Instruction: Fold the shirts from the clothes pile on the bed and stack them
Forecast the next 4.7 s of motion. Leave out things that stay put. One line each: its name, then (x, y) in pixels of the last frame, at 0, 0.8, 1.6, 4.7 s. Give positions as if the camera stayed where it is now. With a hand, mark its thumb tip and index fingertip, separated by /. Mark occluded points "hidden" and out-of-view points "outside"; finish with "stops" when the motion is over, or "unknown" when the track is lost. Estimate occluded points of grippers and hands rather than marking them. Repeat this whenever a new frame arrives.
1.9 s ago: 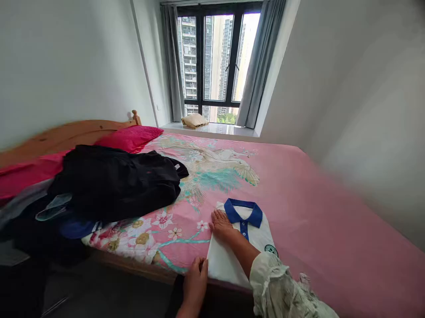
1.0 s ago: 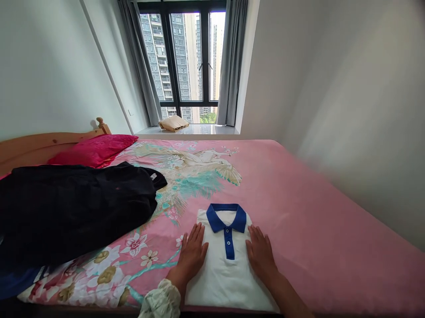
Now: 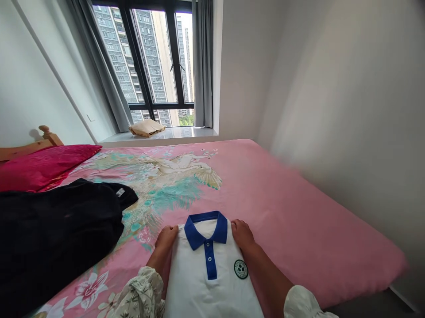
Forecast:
white polo shirt with blue collar: (211, 274) (211, 277) (211, 277) (316, 230)
left hand: (178, 225)/(174, 231) (185, 255)/(180, 239) outside/(191, 300) (284, 206)/(282, 200)
right hand: (233, 222)/(231, 224) (234, 259)/(234, 242) outside/(238, 298) unknown

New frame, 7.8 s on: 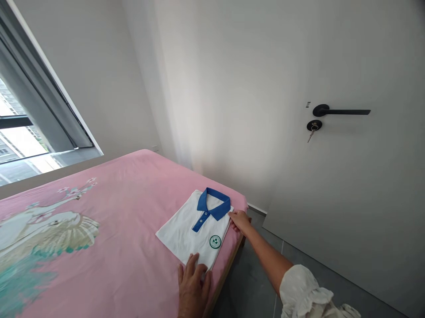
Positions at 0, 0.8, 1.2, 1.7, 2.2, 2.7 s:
left hand: (206, 272)/(207, 271) (191, 262)/(190, 250) (191, 266)/(189, 251) (186, 249)/(188, 241) (214, 257)/(215, 260) (206, 258)/(210, 252)
right hand: (228, 212)/(231, 218) (229, 227)/(230, 233) (227, 224)/(229, 232) (231, 221)/(230, 230) (232, 217)/(234, 223) (233, 217)/(230, 219)

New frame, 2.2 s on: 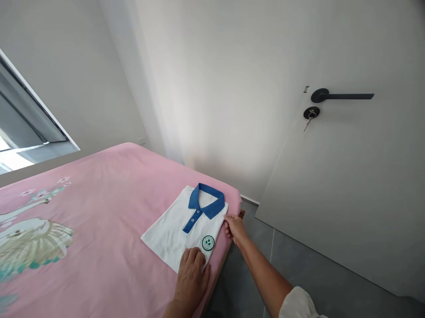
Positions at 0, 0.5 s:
left hand: (205, 263)/(206, 266) (196, 265)/(200, 256)

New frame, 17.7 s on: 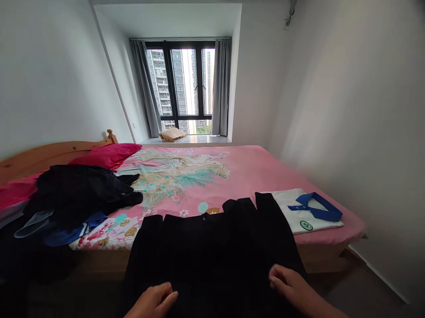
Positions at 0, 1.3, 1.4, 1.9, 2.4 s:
black long-sleeved shirt: (212, 261) (205, 259) (203, 259) (207, 265) (211, 263)
left hand: (180, 293)/(165, 310) (200, 223)/(198, 221) (197, 222)/(196, 227) (225, 275)/(229, 286) (234, 295)/(233, 313)
right hand: (272, 279)/(273, 287) (209, 249)/(202, 238) (217, 241)/(211, 238) (239, 235)/(247, 237) (249, 245)/(234, 233)

